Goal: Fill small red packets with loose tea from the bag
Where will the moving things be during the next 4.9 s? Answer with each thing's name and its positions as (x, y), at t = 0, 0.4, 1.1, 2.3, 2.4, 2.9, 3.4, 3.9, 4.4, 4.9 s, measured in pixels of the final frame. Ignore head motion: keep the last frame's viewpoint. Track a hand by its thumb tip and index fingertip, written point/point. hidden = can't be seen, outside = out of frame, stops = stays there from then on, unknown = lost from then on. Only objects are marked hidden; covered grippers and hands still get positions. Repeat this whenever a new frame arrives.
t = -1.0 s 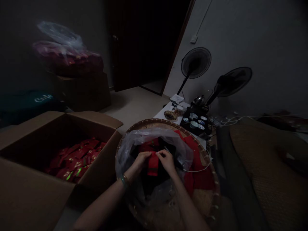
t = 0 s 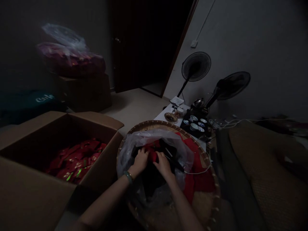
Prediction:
red tea packet: (152, 156) (152, 155) (150, 151) (151, 166) (151, 165) (153, 156) (155, 156) (154, 161) (151, 163) (150, 162)
left hand: (145, 158)/(150, 152) (146, 155)/(149, 151) (146, 153)/(148, 151) (152, 156)/(150, 156) (153, 158)/(151, 157) (150, 161)/(150, 162) (150, 159)/(149, 159) (148, 163)/(149, 159) (150, 162)/(155, 160) (148, 160)/(153, 157)
right hand: (156, 162)/(155, 153) (155, 160)/(154, 154) (154, 153)/(152, 150) (155, 156)/(153, 152) (155, 155)/(154, 155) (160, 156)/(160, 158) (158, 157)/(157, 155) (160, 157)/(153, 159) (149, 164)/(151, 170) (150, 160)/(148, 163)

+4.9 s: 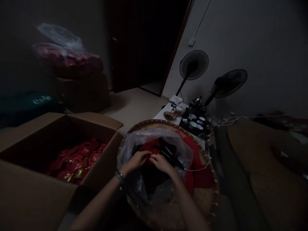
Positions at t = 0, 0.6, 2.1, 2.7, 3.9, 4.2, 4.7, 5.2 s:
left hand: (147, 158)/(152, 155) (146, 155)/(146, 155) (144, 162)/(149, 160) (146, 162)/(150, 162) (145, 163)/(148, 161) (145, 163)/(151, 161) (145, 163)/(150, 161) (145, 162)/(149, 159)
right hand: (150, 159)/(148, 162) (151, 162)/(146, 163) (158, 167)/(157, 162) (165, 158)/(163, 157) (155, 165)/(151, 157) (155, 165)/(149, 162) (155, 165)/(149, 163) (155, 163)/(150, 158)

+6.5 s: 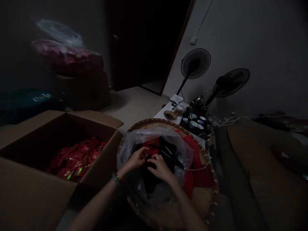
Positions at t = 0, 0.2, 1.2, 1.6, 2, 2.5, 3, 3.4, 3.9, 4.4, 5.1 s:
red tea packet: (151, 156) (151, 155) (155, 156) (154, 159) (153, 161) (153, 163) (154, 162) (154, 162) (154, 159) (155, 159) (157, 161)
black handheld heat sealer: (173, 158) (173, 158) (173, 158) (173, 158) (173, 158) (173, 158) (173, 158) (173, 158) (173, 156) (172, 153) (169, 151)
left hand: (142, 161)/(149, 151) (142, 160)/(149, 150) (153, 168)/(154, 163) (155, 157)/(155, 161) (156, 160)/(156, 160) (158, 168)/(157, 161) (159, 167)/(158, 161) (160, 165)/(157, 161) (159, 164)/(156, 159) (161, 163)/(160, 159) (163, 163)/(160, 160)
right hand: (150, 167)/(147, 162) (149, 165)/(148, 164) (156, 153)/(156, 155) (157, 154)/(157, 154) (157, 152)/(157, 153) (155, 157)/(159, 162) (153, 154)/(155, 153) (160, 149)/(159, 150) (169, 158)/(169, 148) (166, 160)/(164, 148) (163, 156)/(161, 149)

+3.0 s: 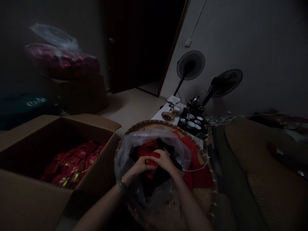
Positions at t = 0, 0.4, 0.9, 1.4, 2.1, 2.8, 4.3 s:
black handheld heat sealer: (173, 159) (173, 159) (171, 157) (169, 154) (166, 153) (165, 153) (170, 151)
left hand: (156, 170)/(156, 163) (157, 167)/(155, 164) (157, 166)/(154, 161) (159, 165)/(158, 161) (161, 165)/(158, 162) (158, 155)/(157, 151) (157, 160)/(153, 149)
right hand: (151, 156)/(153, 155) (157, 151)/(157, 152) (167, 160)/(167, 149) (164, 162)/(162, 150) (161, 158)/(159, 151) (160, 157)/(158, 151) (165, 156)/(163, 148)

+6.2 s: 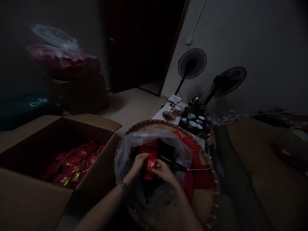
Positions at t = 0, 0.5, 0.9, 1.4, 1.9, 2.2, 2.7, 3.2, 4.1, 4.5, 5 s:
red tea packet: (150, 166) (106, 149) hidden hidden hidden hidden hidden hidden hidden hidden hidden
red tea packet: hidden hidden (149, 155) (148, 163) (148, 165) (148, 166) (149, 159) (152, 154) (148, 162) stops
left hand: (149, 155)/(149, 158) (143, 159)/(146, 152) (142, 158)/(145, 153) (150, 156)/(149, 160) (150, 157)/(148, 161) (150, 158)/(148, 161) (147, 157)/(147, 156) (147, 153)/(147, 152) (149, 160)/(150, 157) (146, 158)/(148, 155) (142, 158)/(146, 157)
right hand: (153, 168)/(152, 162) (147, 151)/(146, 142) (156, 159)/(153, 158) (153, 154)/(151, 146) (152, 156)/(150, 148) (153, 157)/(150, 151) (157, 154)/(155, 156) (155, 154)/(154, 153) (151, 168)/(146, 165) (149, 167)/(145, 165) (153, 158)/(149, 154)

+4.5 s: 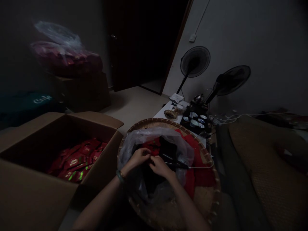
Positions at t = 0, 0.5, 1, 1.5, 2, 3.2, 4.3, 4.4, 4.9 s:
left hand: (149, 155)/(151, 153) (145, 155)/(149, 154) (144, 157)/(147, 155) (143, 159)/(149, 157) stops
right hand: (151, 164)/(148, 162) (156, 155)/(151, 152) (154, 180)/(150, 164) (154, 177)/(149, 167) (158, 165)/(157, 161) (153, 159)/(149, 152) (154, 171)/(151, 168) (156, 169)/(153, 167) (153, 157)/(151, 152)

